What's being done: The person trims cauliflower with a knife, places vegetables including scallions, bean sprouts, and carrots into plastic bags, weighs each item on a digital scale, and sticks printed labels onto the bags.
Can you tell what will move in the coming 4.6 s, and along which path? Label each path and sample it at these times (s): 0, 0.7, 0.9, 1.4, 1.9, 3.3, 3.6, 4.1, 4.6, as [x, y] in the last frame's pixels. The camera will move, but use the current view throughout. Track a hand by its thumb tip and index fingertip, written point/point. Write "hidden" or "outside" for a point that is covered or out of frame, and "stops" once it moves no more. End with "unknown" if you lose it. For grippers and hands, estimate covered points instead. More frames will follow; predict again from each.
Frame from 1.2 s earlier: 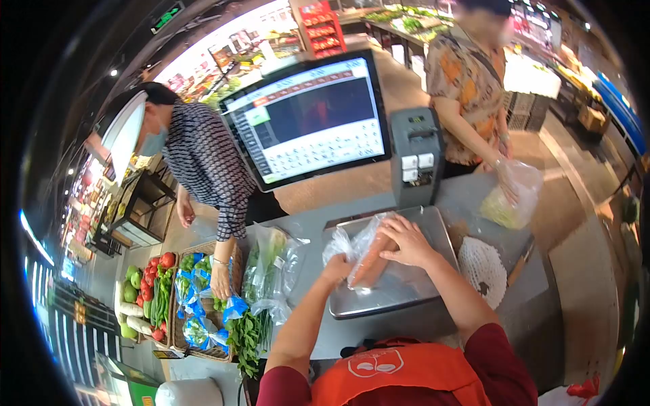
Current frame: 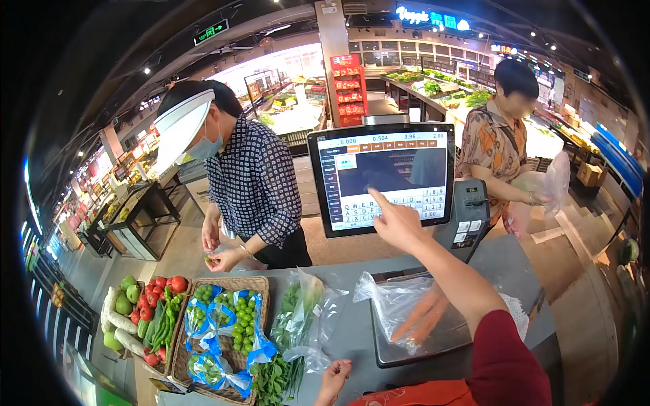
clear plastic bag of carrots: [416, 315] [416, 315] [416, 315] [416, 315] [414, 317] [507, 251] [513, 254] hidden hidden
white printed price label: hidden hidden hidden [471, 210] [399, 302] [511, 251] hidden hidden hidden
left hand: [349, 365]/[351, 363] [365, 347]/[367, 346] [361, 343]/[363, 342] [368, 312]/[367, 313] [374, 289]/[376, 291] [385, 358]/[387, 356] [362, 376]/[363, 374] [352, 374]/[353, 372] [361, 377]/[363, 375]
right hand: [381, 219]/[376, 192] [483, 216]/[481, 222] [477, 206]/[475, 215] [477, 210]/[478, 215] [404, 301]/[409, 300] [526, 219]/[527, 213] [524, 215]/[525, 209] [517, 248]/[517, 239] [510, 322]/[523, 304]

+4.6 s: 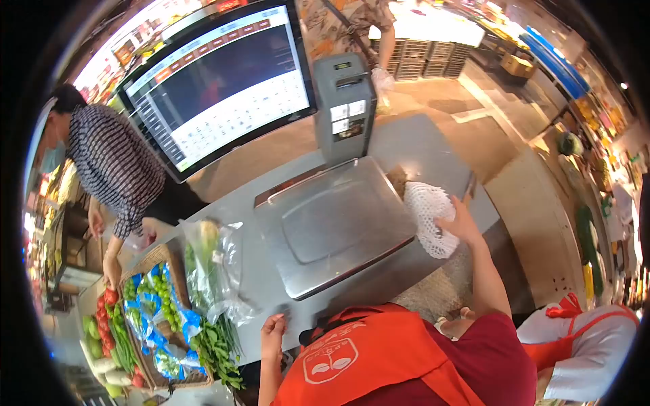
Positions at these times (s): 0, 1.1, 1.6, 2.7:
white foam net sleeve: [432, 218] [361, 219] [286, 288] [299, 379]
left hand: [283, 319]/[285, 316] [301, 308]/[290, 288] [278, 297]/[287, 285] [288, 390]/[293, 377]
right hand: [439, 220]/[452, 196] [385, 240]/[380, 221] [331, 324]/[317, 306] [299, 235]/[299, 234]

